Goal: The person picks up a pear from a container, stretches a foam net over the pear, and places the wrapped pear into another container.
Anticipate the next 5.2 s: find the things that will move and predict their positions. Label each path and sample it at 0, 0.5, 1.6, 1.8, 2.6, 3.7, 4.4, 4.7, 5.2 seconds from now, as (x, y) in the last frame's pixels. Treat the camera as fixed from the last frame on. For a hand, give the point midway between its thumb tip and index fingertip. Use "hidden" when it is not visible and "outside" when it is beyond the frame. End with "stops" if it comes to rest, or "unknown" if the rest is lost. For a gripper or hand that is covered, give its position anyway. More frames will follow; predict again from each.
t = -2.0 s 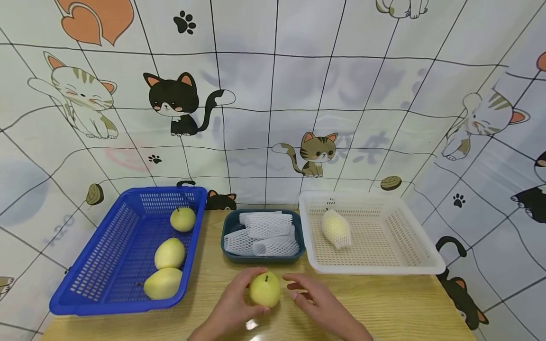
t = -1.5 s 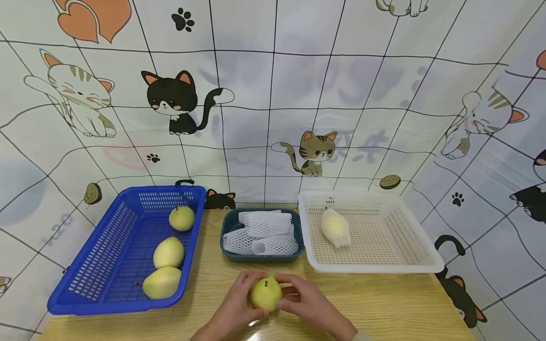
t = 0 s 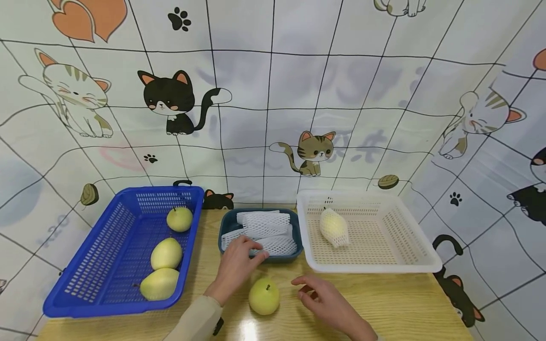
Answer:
white foam net sleeve: (275, 246) (271, 240) (254, 258) (262, 265) (259, 267) (271, 272) (267, 287) (266, 290) (265, 293)
left hand: (268, 253) (257, 238) (255, 245) (262, 248) unknown
right hand: (297, 289) (303, 288) (297, 255) (287, 249) (282, 255) (284, 255) (281, 272) (280, 275) (280, 277)

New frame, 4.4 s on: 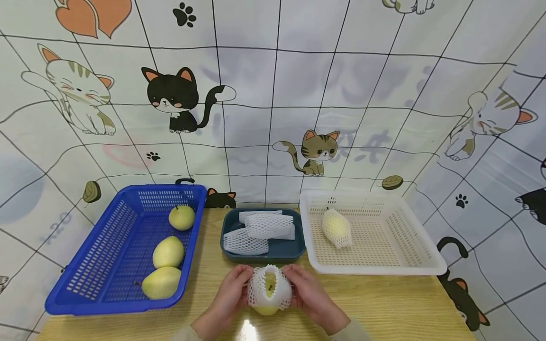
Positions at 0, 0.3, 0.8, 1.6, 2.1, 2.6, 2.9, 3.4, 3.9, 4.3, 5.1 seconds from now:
left hand: (257, 271) (257, 275) (256, 280) (255, 284) (255, 286) (252, 289) stops
right hand: (284, 272) (283, 275) (283, 277) (280, 280) (281, 282) (286, 284) (285, 286) stops

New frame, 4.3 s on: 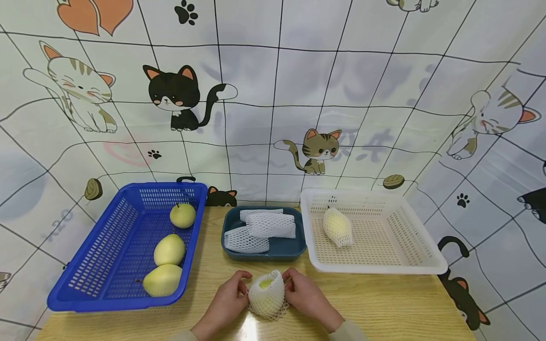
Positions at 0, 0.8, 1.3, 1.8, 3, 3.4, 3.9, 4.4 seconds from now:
yellow-green pear: (267, 296) (267, 296) (267, 296) (267, 297) (267, 281) (266, 279) stops
white foam net sleeve: (267, 296) (267, 296) (268, 296) (267, 296) (267, 276) stops
left hand: (254, 289) (254, 290) (255, 294) (268, 296) (264, 277) (265, 277) (265, 277) (262, 270)
right hand: (287, 287) (287, 288) (288, 290) (279, 297) (272, 284) (271, 288) (270, 294) (272, 289)

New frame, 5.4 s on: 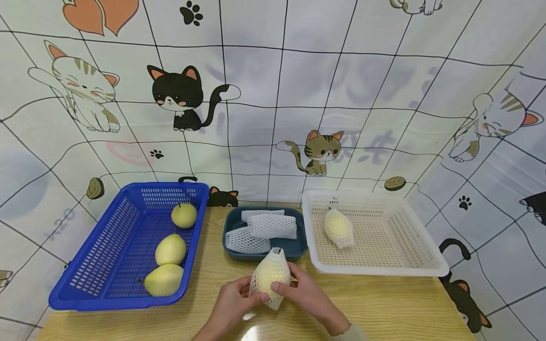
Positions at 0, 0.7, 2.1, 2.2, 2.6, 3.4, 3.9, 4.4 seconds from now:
yellow-green pear: (271, 278) (270, 276) (269, 278) (270, 278) (274, 281) (336, 243) (368, 213) (366, 203)
white foam net sleeve: (271, 278) (270, 277) (269, 280) (270, 280) (274, 282) (336, 245) (368, 216) (367, 205)
left hand: (269, 288) (272, 291) (264, 275) (265, 276) (268, 277) (254, 271) (250, 271) (246, 271)
right hand: (279, 272) (277, 270) (275, 279) (275, 278) (277, 277) (338, 240) (371, 211) (372, 205)

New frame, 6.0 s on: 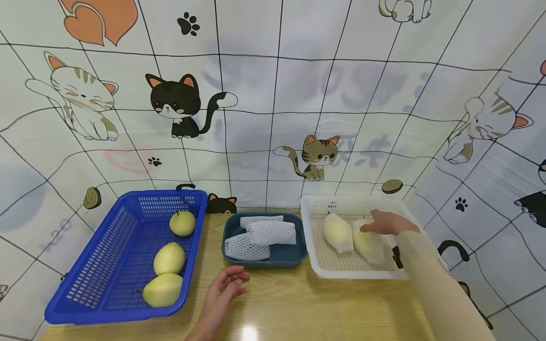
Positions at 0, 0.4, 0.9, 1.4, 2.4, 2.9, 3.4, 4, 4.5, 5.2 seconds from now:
yellow-green pear: (169, 260) (169, 260) (169, 260) (169, 260) (169, 260) (170, 257) (159, 243) (162, 224) (180, 220) (220, 242)
left hand: (245, 273) (243, 269) (240, 260) (206, 227) (172, 237) (177, 259) (162, 241) (166, 225) (186, 219) (227, 240)
right hand: (371, 221) (369, 216) (371, 231) (370, 235) (365, 238) (364, 239) (361, 241) (358, 242) (353, 244) (331, 253)

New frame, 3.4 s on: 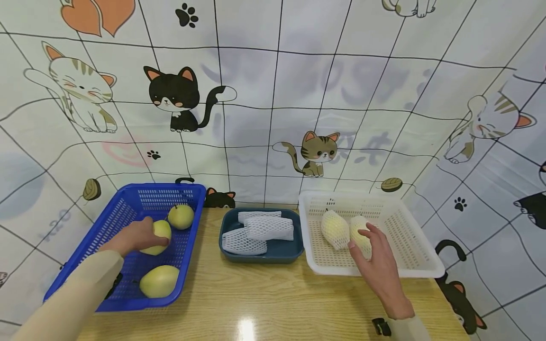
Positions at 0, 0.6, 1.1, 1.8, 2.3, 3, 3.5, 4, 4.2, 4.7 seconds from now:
yellow-green pear: (156, 237) (159, 217) (177, 215) (216, 237) (241, 255) (256, 281) (260, 289) (262, 292) stops
left hand: (160, 235) (164, 219) (183, 213) (224, 235) (248, 253) (263, 280) (265, 289) (268, 292) (266, 292) (244, 270)
right hand: (358, 239) (355, 240) (350, 241) (328, 250) (317, 258) (289, 281) (276, 283) (272, 286) (272, 288) (275, 290)

